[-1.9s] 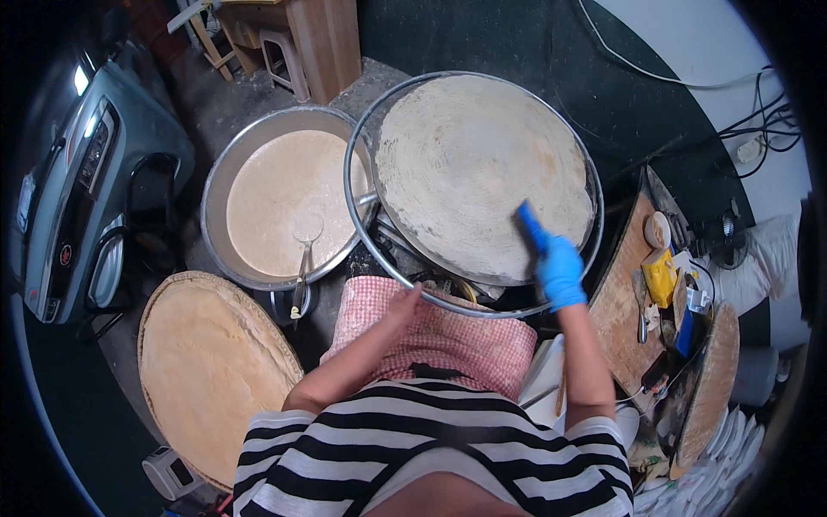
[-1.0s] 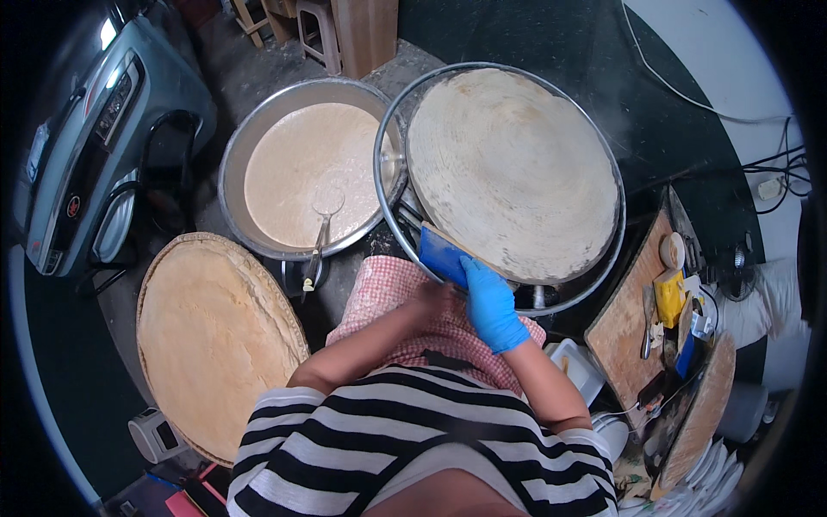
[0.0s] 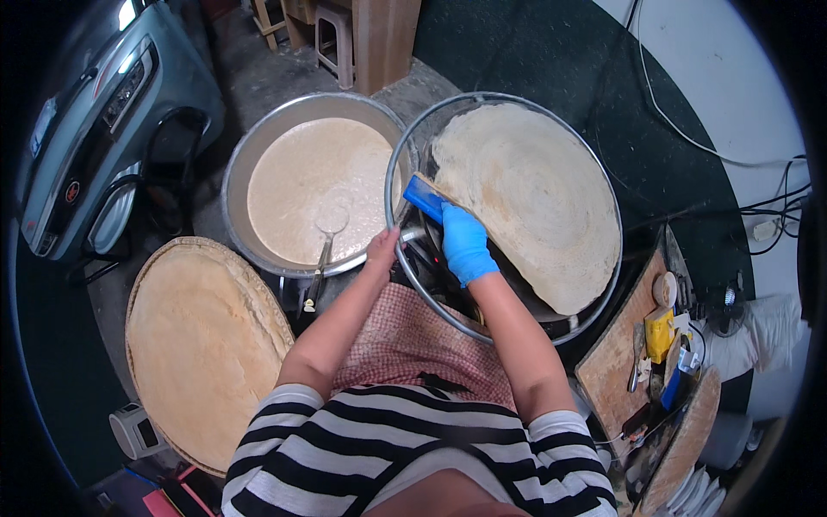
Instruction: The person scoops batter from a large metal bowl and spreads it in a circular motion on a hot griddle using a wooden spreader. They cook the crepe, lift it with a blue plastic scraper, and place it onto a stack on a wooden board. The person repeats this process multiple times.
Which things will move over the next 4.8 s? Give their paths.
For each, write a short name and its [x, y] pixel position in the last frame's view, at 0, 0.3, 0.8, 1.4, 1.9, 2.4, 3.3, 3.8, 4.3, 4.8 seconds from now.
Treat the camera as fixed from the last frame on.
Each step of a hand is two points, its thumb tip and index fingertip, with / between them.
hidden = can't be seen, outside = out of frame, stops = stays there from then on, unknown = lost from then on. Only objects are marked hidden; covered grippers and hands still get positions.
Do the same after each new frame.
blue plastic scraper: [428, 199] [430, 190] [431, 178] [438, 173] [478, 166] [508, 154] [503, 244] [496, 301] [542, 360] [591, 342]
large thin cooked crepe: [527, 200] [529, 201] [531, 193] [530, 193] [558, 193] [573, 197] [550, 209] [530, 214] [525, 219] [469, 211]
left hand: [393, 227]/[401, 237] [446, 306]/[448, 317] [448, 309]/[452, 317] [458, 318]/[465, 330] [463, 330]/[468, 338] [429, 336]/[437, 339] [414, 348]/[419, 335] [436, 258]/[444, 217] [523, 300]/[523, 297] [424, 146]/[410, 135]
right hand: [451, 220]/[448, 210] [451, 210]/[449, 202] [451, 196]/[451, 192] [458, 189]/[455, 187] [500, 174]/[499, 172] [527, 155]/[525, 153] [543, 232]/[545, 224] [511, 325]/[515, 303] [539, 378]/[543, 356] [578, 360]/[603, 333]

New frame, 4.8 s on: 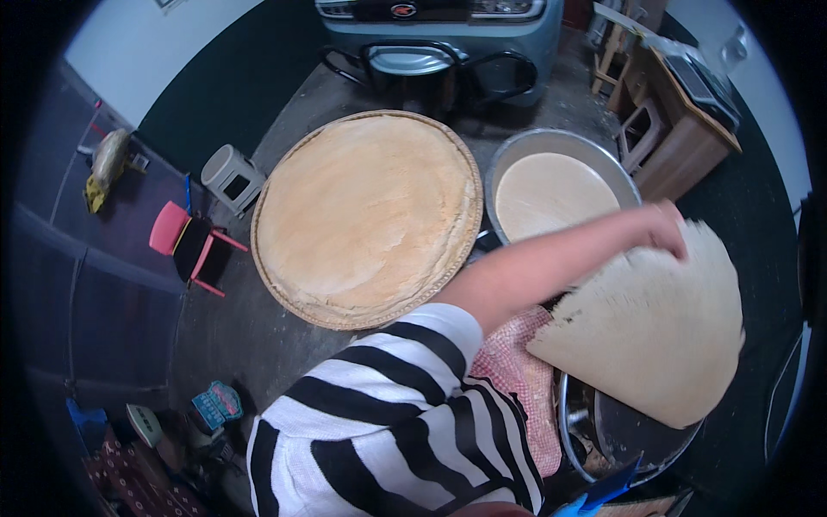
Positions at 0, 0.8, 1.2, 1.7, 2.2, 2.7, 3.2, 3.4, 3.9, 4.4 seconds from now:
blue plastic scraper: [610, 486] [648, 411] [632, 411] [630, 416] [619, 431] [622, 412] [661, 328] [697, 443] [633, 293] [734, 340]
large thin cooked crepe: [653, 323] [384, 190] [386, 205] [376, 209] [382, 194] stops
left hand: [677, 259]/[673, 247] [324, 239]/[330, 237] [328, 254]/[326, 255] [308, 265]/[309, 273] [452, 213]/[446, 192] [449, 218]/[443, 198] [443, 217]/[438, 196] [441, 217]/[436, 197] [439, 211]/[427, 191] [453, 231]/[446, 210]
right hand: [593, 488]/[618, 490] [626, 441]/[645, 435] [614, 438]/[634, 430] [610, 445]/[628, 438] [595, 458]/[613, 451] [591, 455]/[611, 439] [643, 360]/[651, 343] [679, 454]/[685, 448] [621, 316]/[626, 299] [718, 355]/[730, 340]

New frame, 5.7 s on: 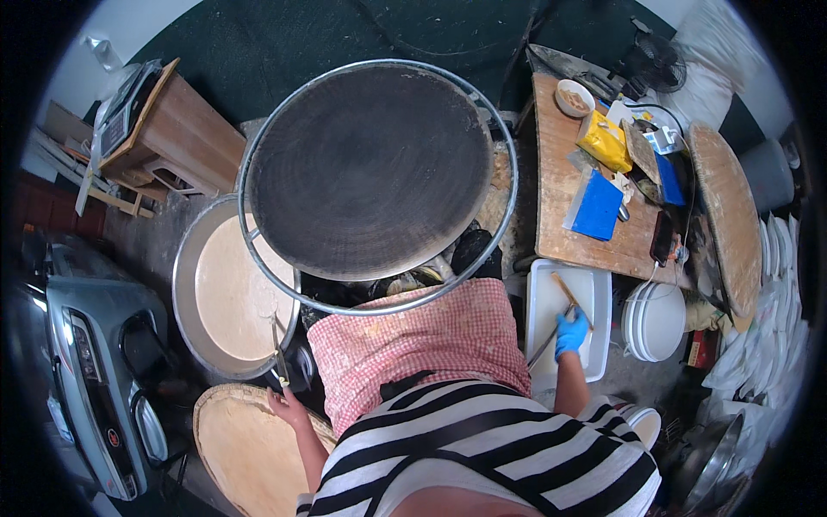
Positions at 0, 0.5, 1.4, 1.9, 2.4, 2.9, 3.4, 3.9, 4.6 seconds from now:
long-handled metal ladle: [278, 346] [278, 328] [285, 314] [280, 317] [287, 302] [273, 316] [250, 321] [233, 328] [225, 329]
T-shaped wooden spreader: [569, 305] [572, 309] [584, 307] [588, 307] [596, 313] [601, 313] [602, 322] [531, 228] [529, 176]
left hand: [284, 389]/[268, 388] [286, 344]/[292, 346] [295, 330]/[297, 337] [289, 340]/[293, 344] [287, 320]/[294, 317] [272, 344]/[282, 337] [249, 351]/[260, 342] [232, 360]/[244, 350] [221, 359]/[233, 347]
right hand: [560, 311]/[576, 308] [568, 325]/[567, 329] [586, 323]/[585, 333] [591, 322]/[591, 333] [598, 329]/[597, 339] [599, 332]/[592, 340] [581, 340]/[572, 354] [528, 260]/[521, 263] [521, 218]/[516, 217]

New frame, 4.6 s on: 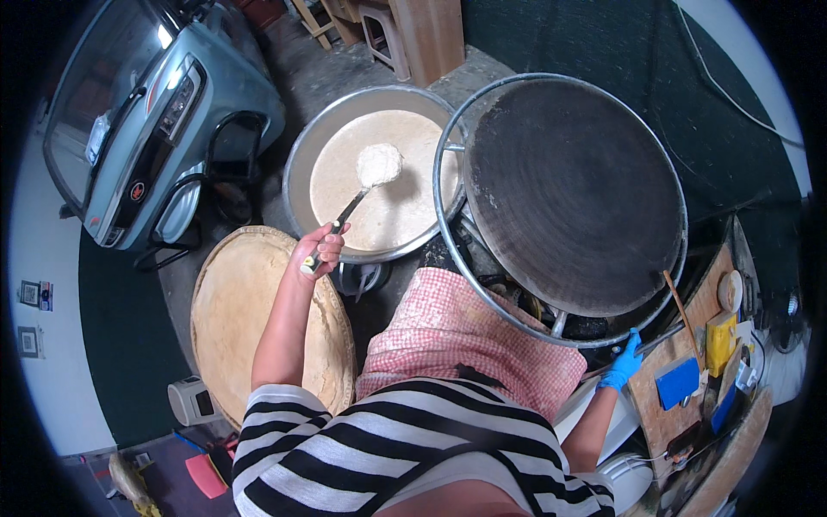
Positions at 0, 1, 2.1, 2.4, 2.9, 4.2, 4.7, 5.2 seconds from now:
long-handled metal ladle: [355, 202] [489, 165] [382, 220] [378, 242] [373, 237] stops
T-shaped wooden spreader: [681, 324] [698, 259] [532, 154] [519, 153] [524, 184] [516, 179] [519, 188] [534, 202]
left hand: [327, 224]/[349, 224] [462, 232]/[460, 209] [369, 257]/[376, 260] [370, 270]/[372, 272] [477, 271]/[476, 280] [471, 268]/[471, 272] [447, 223]/[450, 228] [464, 254]/[464, 262]
right hand: [635, 334]/[631, 330] [650, 291]/[648, 284] [549, 201]/[551, 169] [534, 204]/[533, 174] [547, 246]/[542, 208] [542, 246]/[538, 208] [546, 252]/[541, 213] [557, 269]/[552, 228]

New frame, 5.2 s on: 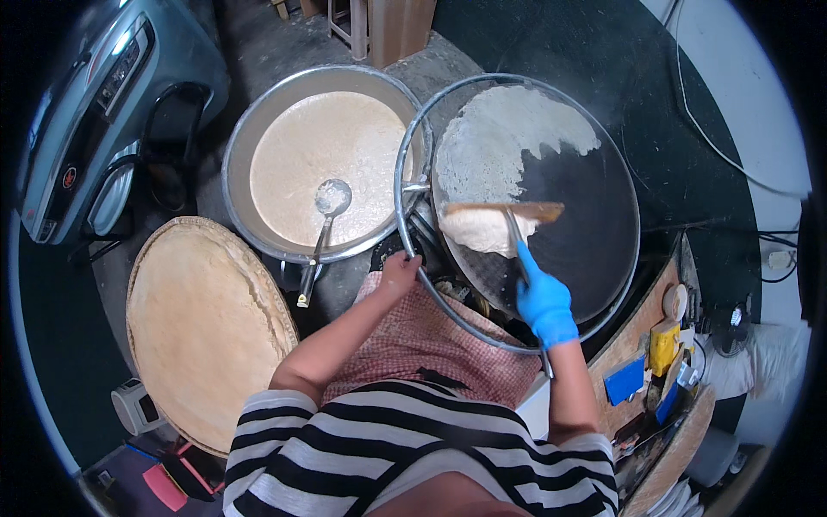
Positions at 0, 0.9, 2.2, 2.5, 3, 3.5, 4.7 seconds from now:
T-shaped wooden spreader: [505, 213] [516, 223] [515, 226] [494, 197] [503, 213] [516, 227] [465, 148]
left hand: [420, 256]/[419, 264] [419, 253]/[419, 262] [407, 252]/[410, 260] [427, 271]/[426, 278] [403, 236]/[407, 245] [418, 257]/[417, 268] [408, 238]/[410, 250]
right hand: [524, 282]/[521, 241] [530, 287]/[531, 246] [531, 290]/[529, 249] [516, 265]/[514, 226] [521, 281]/[520, 240] [532, 290]/[531, 248] [509, 204]/[502, 170]

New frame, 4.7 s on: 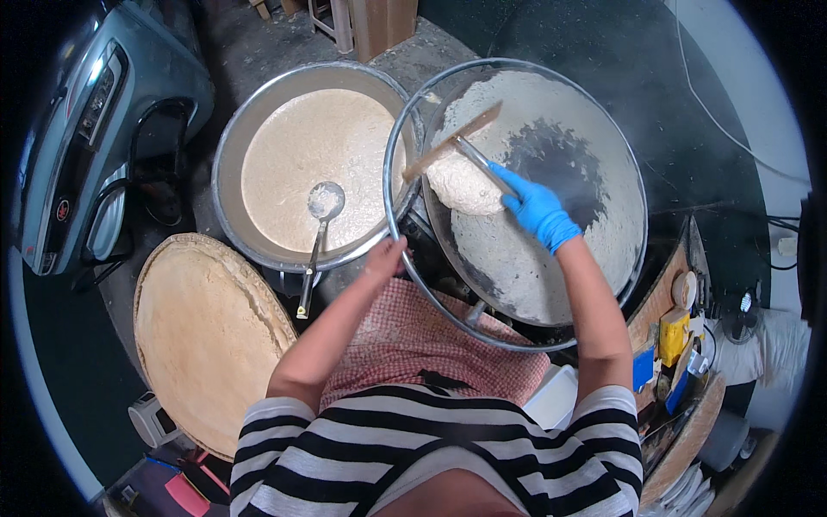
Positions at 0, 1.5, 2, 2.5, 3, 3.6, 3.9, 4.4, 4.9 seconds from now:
T-shaped wooden spreader: [456, 143] [545, 155] [532, 158] [531, 173] [542, 189] [546, 191] [558, 228] [554, 248] [490, 229]
left hand: [404, 240]/[407, 252] [417, 278]/[424, 287] [390, 217]/[397, 225] [418, 284]/[422, 287] [389, 244]/[396, 254] [395, 241]/[399, 252] [389, 220]/[395, 226] [439, 300]/[441, 302] [424, 281]/[427, 288]
right hand: [507, 200]/[497, 165] [572, 215]/[570, 188] [566, 222]/[562, 192] [569, 234]/[566, 206] [580, 242]/[576, 214] [595, 236]/[587, 213] [590, 286]/[590, 260] [549, 333]/[561, 308] [539, 256]/[538, 253]

